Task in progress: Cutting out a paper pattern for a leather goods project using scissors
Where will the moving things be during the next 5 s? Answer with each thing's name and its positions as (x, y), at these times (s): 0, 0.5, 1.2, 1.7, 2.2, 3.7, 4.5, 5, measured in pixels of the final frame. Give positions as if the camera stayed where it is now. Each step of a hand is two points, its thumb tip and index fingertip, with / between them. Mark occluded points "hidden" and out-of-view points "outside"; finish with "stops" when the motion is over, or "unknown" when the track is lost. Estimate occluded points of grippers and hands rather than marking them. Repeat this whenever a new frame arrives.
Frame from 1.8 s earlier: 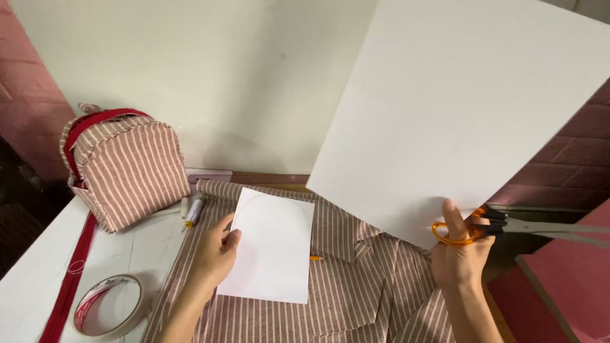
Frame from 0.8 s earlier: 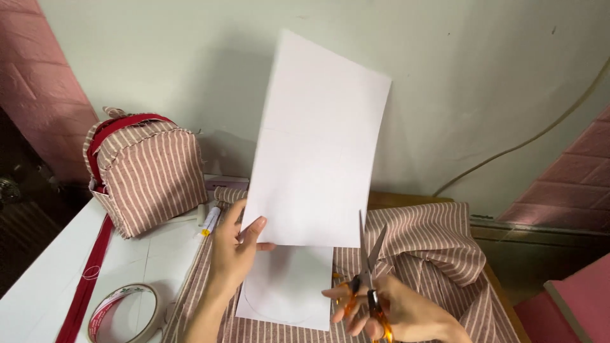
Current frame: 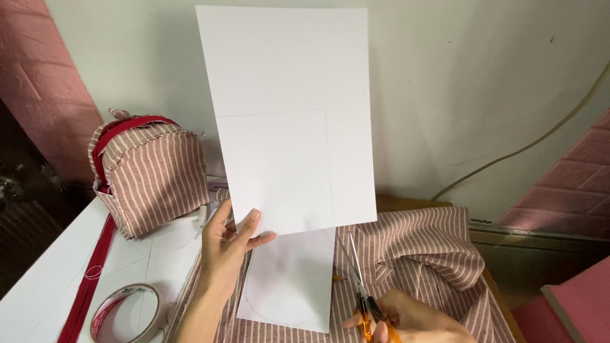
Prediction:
orange-handled scissors: (364, 293) (354, 270) (361, 267) (360, 267) (404, 262) (359, 263) (358, 260) (354, 256)
large white paper sheet: (291, 118) (302, 124) (321, 126) (321, 126) (319, 139) (324, 120) (325, 121) (319, 121)
left hand: (257, 213)/(257, 196) (265, 222)/(256, 201) (273, 229)/(249, 197) (272, 228)/(252, 196) (232, 208)/(229, 196) (287, 235)/(244, 196) (289, 235)/(251, 194) (286, 232)/(276, 205)
right hand: (366, 337)/(342, 328) (355, 294)/(330, 300) (370, 293)/(335, 291) (369, 290)/(335, 291) (449, 285)/(384, 277) (370, 287)/(333, 282) (364, 285)/(334, 280) (352, 281)/(333, 283)

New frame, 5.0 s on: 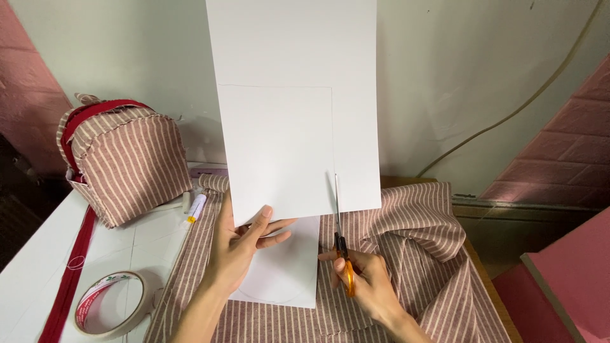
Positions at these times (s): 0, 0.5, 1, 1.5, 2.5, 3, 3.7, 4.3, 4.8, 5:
orange-handled scissors: (339, 234) (338, 235) (339, 238) (351, 235) (350, 235) (359, 240) (357, 236) (356, 241) (366, 224) (371, 228)
large white paper sheet: (298, 98) (298, 98) (300, 99) (318, 110) (315, 113) (315, 123) (310, 125) (311, 129) (315, 126) (314, 124)
left hand: (269, 213)/(259, 187) (269, 214)/(256, 182) (267, 217)/(251, 182) (280, 226)/(270, 216) (279, 231)/(275, 213) (288, 245)/(294, 226) (288, 245)/(299, 242) (286, 251)/(299, 244) (290, 239)/(276, 258) (286, 224)/(257, 249)
right hand: (337, 258)/(320, 261) (332, 264)/(322, 264) (330, 262)/(321, 267) (342, 257)/(326, 259) (340, 260)/(329, 255) (348, 254)/(342, 283) (347, 255)/(348, 279) (343, 263)/(346, 275) (396, 240)/(334, 253) (409, 266)/(404, 280)

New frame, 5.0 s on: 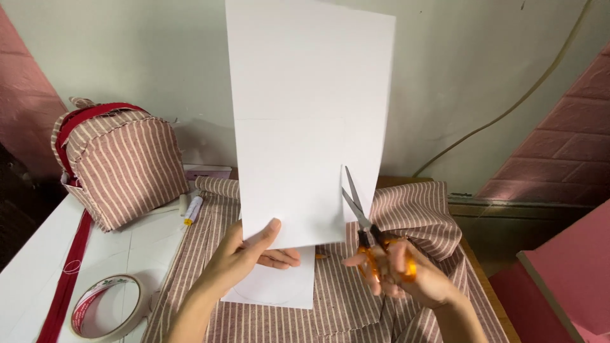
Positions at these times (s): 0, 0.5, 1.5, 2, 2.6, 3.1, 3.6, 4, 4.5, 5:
orange-handled scissors: (368, 227) (365, 217) (367, 220) (364, 222) (380, 213) (382, 210) (388, 207) (383, 209) (359, 231) (364, 246)
large white paper sheet: (310, 124) (337, 149) (336, 151) (333, 155) (353, 170) (354, 172) (375, 156) (372, 155) (334, 152) (321, 147)
left hand: (283, 224)/(255, 249) (299, 247)/(303, 276) (299, 255)/(302, 273) (297, 256)/(306, 264) (308, 267)/(294, 291) (307, 266)/(283, 282) (283, 227)/(281, 230) (297, 235)/(296, 227) (235, 197)/(230, 184) (184, 187)/(176, 178)
right hand: (406, 263)/(402, 278) (362, 255)/(362, 256) (365, 237)/(358, 271) (357, 241)/(353, 273) (376, 229)/(377, 265) (378, 227)/(377, 265) (384, 227)/(375, 256) (375, 232)/(358, 255) (361, 259)/(364, 275) (404, 258)/(367, 306)

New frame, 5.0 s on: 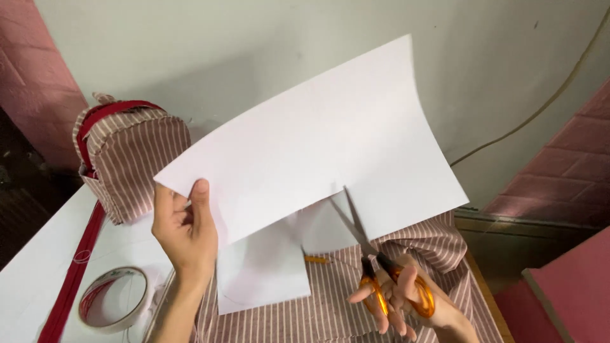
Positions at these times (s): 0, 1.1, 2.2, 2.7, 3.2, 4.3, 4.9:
orange-handled scissors: (371, 253) (367, 237) (370, 235) (368, 234) (367, 233) (379, 227) (370, 230)
large white paper sheet: (334, 152) (366, 141) (381, 150) (381, 150) (377, 152) (390, 175) (382, 178)
left hand: (198, 184)/(191, 175) (229, 116)/(220, 116) (248, 124)/(240, 120) (248, 124)/(240, 122) (247, 123)/(240, 122) (268, 142)/(262, 147) (257, 150)/(252, 154)
right hand: (411, 268)/(372, 315) (373, 269)/(371, 295) (368, 266)/(363, 286) (367, 267)/(358, 285) (360, 264)/(356, 283) (379, 249)/(369, 288) (363, 261)/(352, 279)

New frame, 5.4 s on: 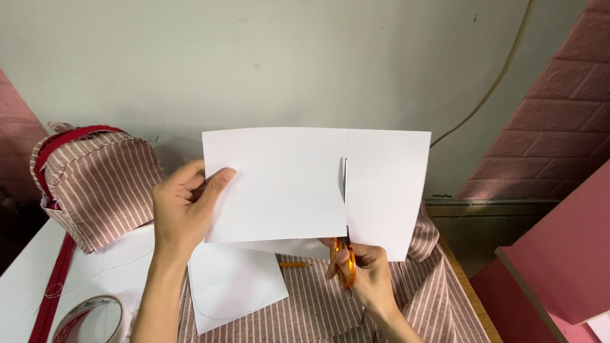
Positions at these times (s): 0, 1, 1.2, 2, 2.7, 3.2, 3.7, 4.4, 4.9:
orange-handled scissors: (346, 229) (351, 229) (354, 234) (353, 226) (352, 225) (348, 223) (353, 214) (323, 222) (332, 234)
large white paper sheet: (353, 191) (365, 212) (374, 215) (370, 216) (369, 216) (371, 215) (339, 253) stops
plain white paper rectangle: hidden hidden hidden hidden hidden hidden (266, 197) (147, 259) (5, 305)
left hand: (229, 173)/(223, 181) (236, 182)/(237, 176) (238, 186)/(239, 182) (239, 185)/(242, 181) (241, 187)/(245, 189) (240, 185)/(243, 189) (228, 183)/(222, 199) (90, 278)/(97, 279) outside
right hand: (339, 248)/(322, 263) (346, 268)/(335, 271) (363, 254)/(355, 274) (347, 250)/(359, 269) (344, 258)/(350, 275) (341, 248)/(335, 270) (352, 226)/(346, 256) (314, 245)/(327, 263) (274, 221)/(292, 234)

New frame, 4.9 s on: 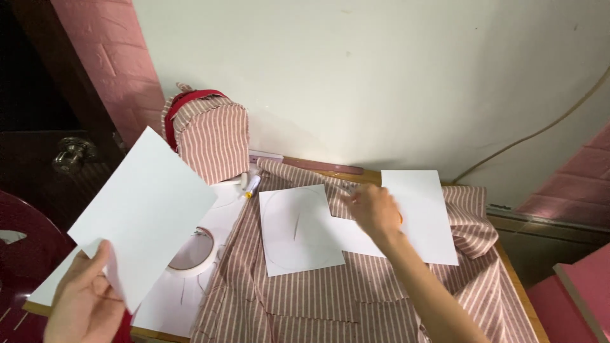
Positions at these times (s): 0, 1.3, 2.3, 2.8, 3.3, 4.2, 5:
orange-handled scissors: (393, 215) (384, 225) (384, 225) hidden hidden hidden hidden
small white paper pattern with drawn oval: (298, 230) hidden hidden (346, 240) (353, 167) hidden hidden
plain white paper rectangle: (143, 214) (349, 191) (352, 195) (350, 202) stops
left hand: (102, 246)/(111, 244) (313, 177)/(311, 176) (315, 179)/(318, 183) (319, 211)/(311, 210) (345, 202)/(329, 210) (337, 201)/(320, 205) (336, 201)/(329, 207)
right hand: (339, 195)/(352, 210) (386, 197)/(395, 179) (394, 192)/(391, 188) (398, 198)/(396, 194) (396, 199)/(394, 194) stops

